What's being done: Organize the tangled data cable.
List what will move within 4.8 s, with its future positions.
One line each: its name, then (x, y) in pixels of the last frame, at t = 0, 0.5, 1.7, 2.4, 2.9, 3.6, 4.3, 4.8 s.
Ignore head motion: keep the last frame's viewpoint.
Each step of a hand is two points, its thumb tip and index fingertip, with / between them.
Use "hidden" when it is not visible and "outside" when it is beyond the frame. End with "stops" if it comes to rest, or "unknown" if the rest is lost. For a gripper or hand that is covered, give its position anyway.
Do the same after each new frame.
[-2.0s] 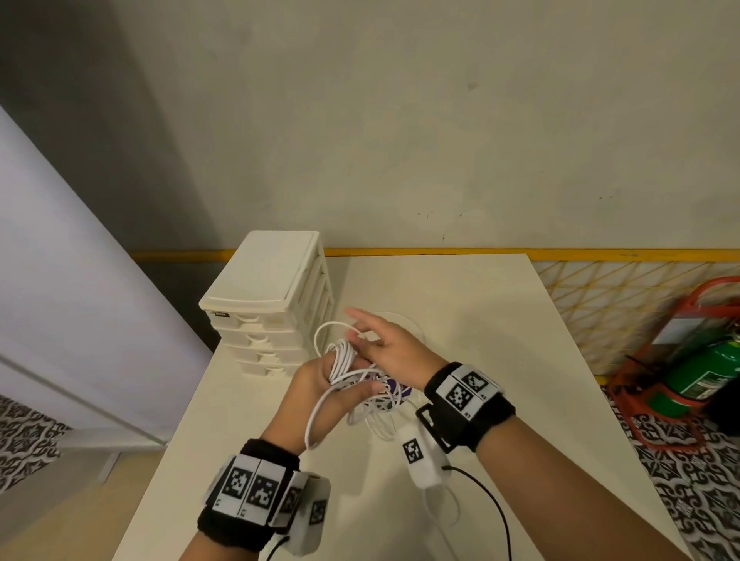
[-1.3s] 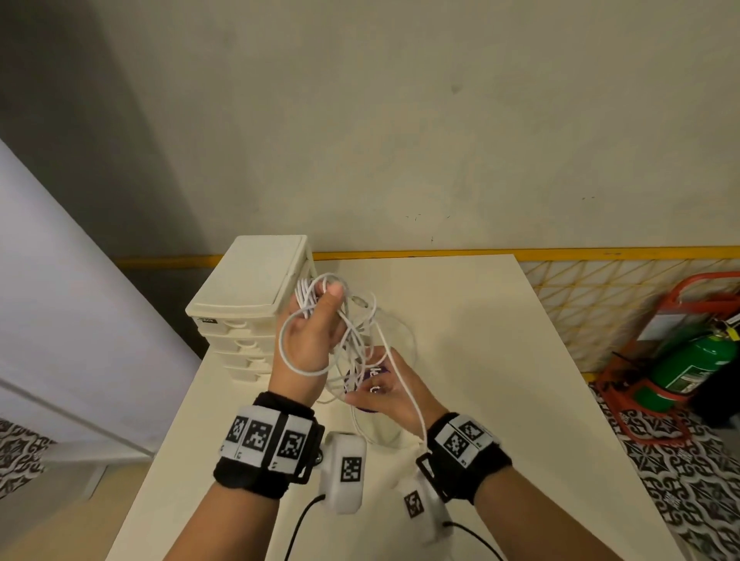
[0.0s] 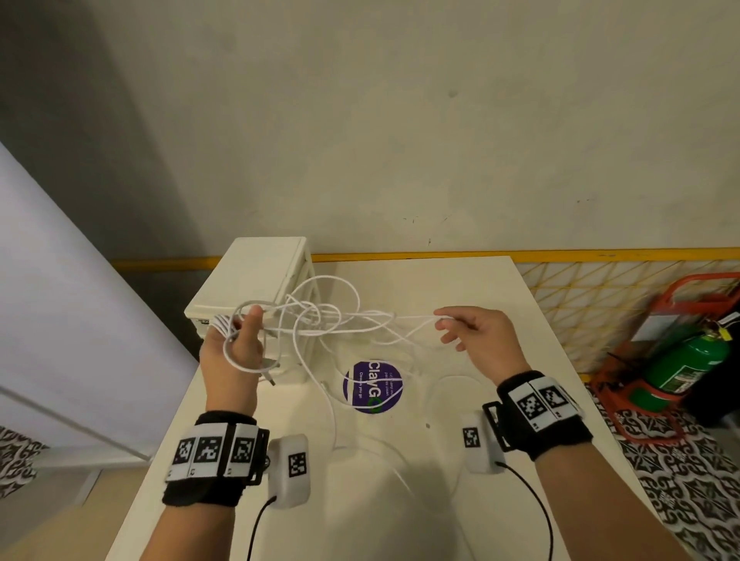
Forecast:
tangled white data cable: (312, 324) (313, 331) (273, 350) (305, 341) (248, 342) (333, 349) (258, 344) (286, 333)
left hand: (254, 308)/(259, 315) (265, 302)/(266, 310) (219, 315)/(208, 328) (287, 307)/(293, 330) (198, 299)/(207, 315) (322, 314)/(317, 340) (205, 303)/(212, 323) (238, 295)/(238, 327)
right hand: (447, 322)/(435, 313) (479, 330)/(469, 330) (459, 405)/(466, 405) (329, 395)/(332, 373) (432, 422)/(412, 429) (348, 383)/(348, 392) (418, 433)/(415, 431) (431, 409)/(418, 403)

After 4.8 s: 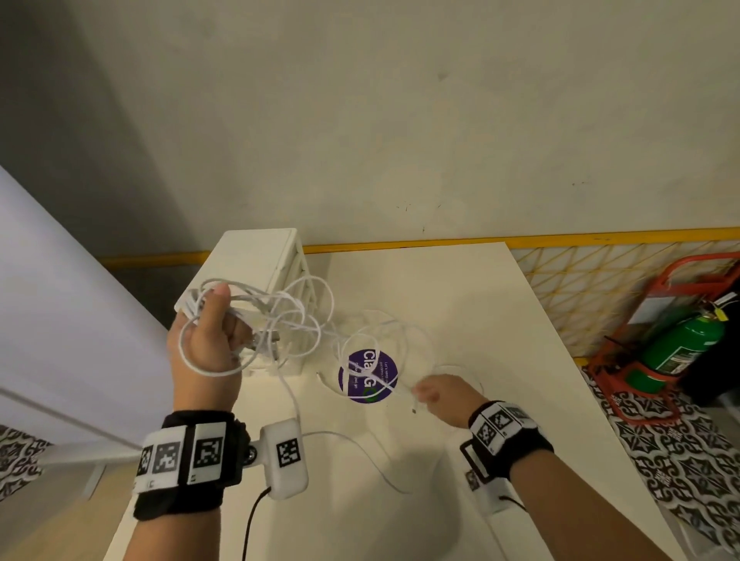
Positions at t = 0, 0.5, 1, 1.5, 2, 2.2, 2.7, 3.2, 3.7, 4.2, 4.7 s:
tangled white data cable: (275, 326) (280, 349) (355, 378) (345, 367) (358, 391) (331, 373) (351, 387) (363, 398) (340, 384) (361, 412) (353, 442)
left hand: (222, 289)/(223, 322) (232, 323)/(224, 342) (360, 359)/(329, 368) (299, 333)/(295, 355) (325, 348)/(310, 370) (273, 349)/(268, 367) (315, 346)/(299, 365) (326, 372)/(317, 386) (282, 367)/(272, 381) (336, 377)/(320, 400) (323, 417)/(300, 427)
right hand: (425, 397)/(413, 392) (387, 348)/(384, 337) (366, 338)/(355, 333) (461, 331)/(451, 326) (385, 366)/(380, 365) (460, 311)/(451, 310) (384, 365)/(381, 350) (396, 351)/(378, 347) (438, 328)/(431, 329) (397, 373)/(386, 374) (401, 407)/(397, 368)

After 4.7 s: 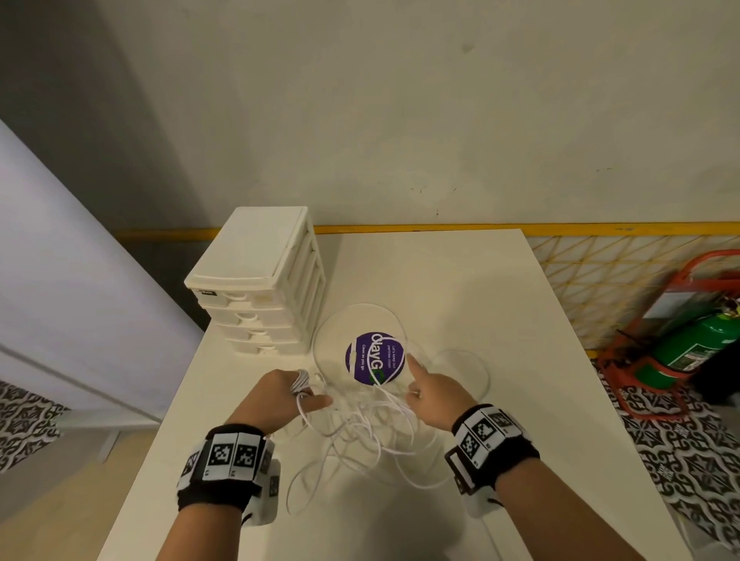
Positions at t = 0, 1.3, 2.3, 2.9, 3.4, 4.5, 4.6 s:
tangled white data cable: (358, 422) (337, 435) (320, 395) (301, 390) (293, 343) (333, 367) (355, 374)
left hand: (329, 397)/(306, 405) (292, 404)/(277, 403) (240, 382)/(236, 401) (227, 375)/(219, 389) (245, 306)/(241, 334) (300, 329)/(288, 341) (353, 352)/(335, 352)
right hand: (407, 391)/(405, 352) (401, 402)/(403, 382) (470, 408)/(480, 395) (387, 426)/(392, 429) (404, 328)/(391, 334) (419, 318)/(401, 324) (406, 320)/(382, 327)

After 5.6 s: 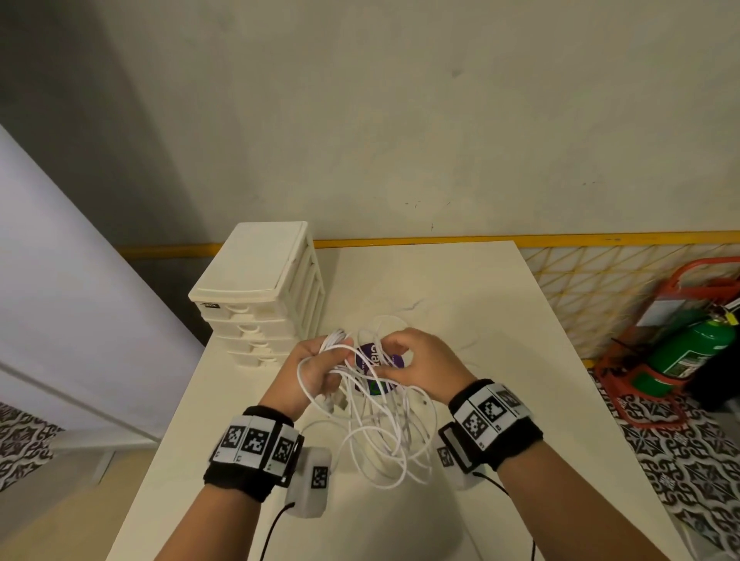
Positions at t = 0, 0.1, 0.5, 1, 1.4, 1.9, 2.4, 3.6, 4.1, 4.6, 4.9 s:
tangled white data cable: (372, 405) (369, 405) (359, 395) (339, 387) (316, 388) (333, 395) (339, 395) (331, 388) (282, 371) (347, 364) (356, 363)
left hand: (355, 348)/(349, 364) (351, 352)/(343, 369) (335, 338)/(320, 369) (313, 340)/(304, 369) (279, 337)/(277, 364) (313, 337)/(307, 362) (317, 345)/(306, 369) (304, 336)/(286, 356) (218, 333)/(217, 364) (312, 305)/(306, 340) (320, 325)/(301, 341)
right hand: (370, 372)/(376, 360) (376, 367)/(377, 371) (384, 352)/(389, 347) (417, 323)/(415, 321) (518, 306)/(513, 311) (489, 346)/(487, 324) (398, 350)/(398, 361) (396, 370)/(386, 365) (520, 351)/(515, 357) (393, 352)/(389, 335) (434, 342)/(424, 355)

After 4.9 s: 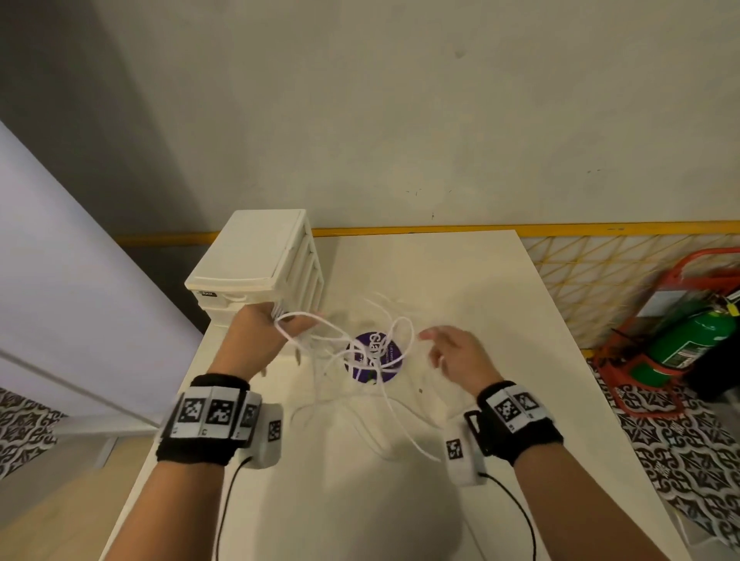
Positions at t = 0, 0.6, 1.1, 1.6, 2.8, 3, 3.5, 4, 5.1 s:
tangled white data cable: (353, 353) (345, 370) (366, 354) (375, 341) (363, 350) (369, 351) (373, 341) (377, 342) (342, 330)
left hand: (316, 314)/(297, 330) (324, 324)/(316, 341) (364, 349)/(342, 368) (365, 337)/(346, 344) (362, 319)/(353, 332) (365, 329)/(350, 340) (344, 336)/(334, 352) (388, 340)/(375, 351) (331, 287)/(327, 308)
right hand: (432, 332)/(421, 345) (373, 353)/(382, 316) (391, 339)/(390, 338) (420, 304)/(430, 297) (380, 342)/(385, 310) (391, 360)/(383, 319) (430, 316)/(417, 302) (398, 308)/(381, 308) (409, 307)/(389, 296)

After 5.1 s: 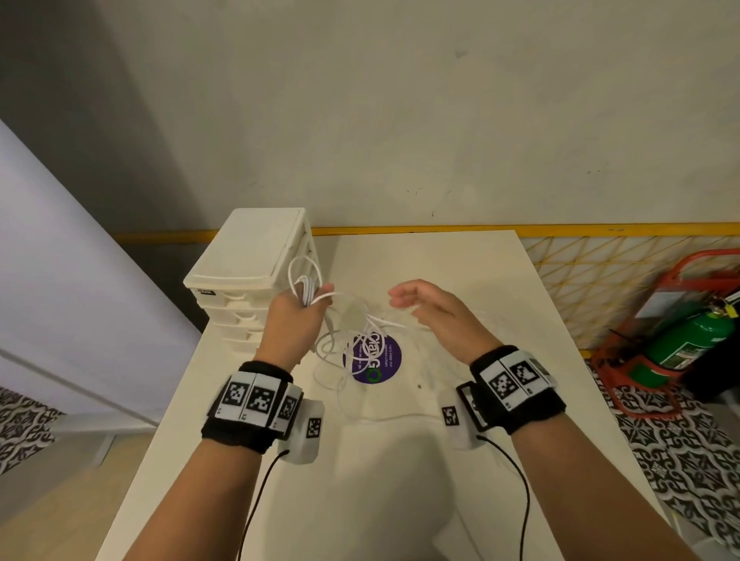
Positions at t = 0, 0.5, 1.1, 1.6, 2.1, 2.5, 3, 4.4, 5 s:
tangled white data cable: (341, 330) (332, 319) (379, 320) (361, 319) (376, 339) (367, 331) (352, 303) (311, 301) (341, 308)
left hand: (330, 287)/(327, 307) (297, 269)/(283, 282) (387, 325)/(378, 333) (352, 285)/(339, 310) (393, 347)/(379, 355) (379, 325)/(375, 336) (342, 297)/(341, 315) (296, 288)/(299, 311) (342, 299)/(339, 315)
right hand: (409, 307)/(389, 296) (392, 362)/(397, 359) (378, 308)/(394, 289) (404, 293)/(386, 292) (390, 291)/(369, 299) (393, 286)/(370, 302) (424, 287)/(432, 272) (399, 340)/(394, 333) (356, 388)/(357, 365)

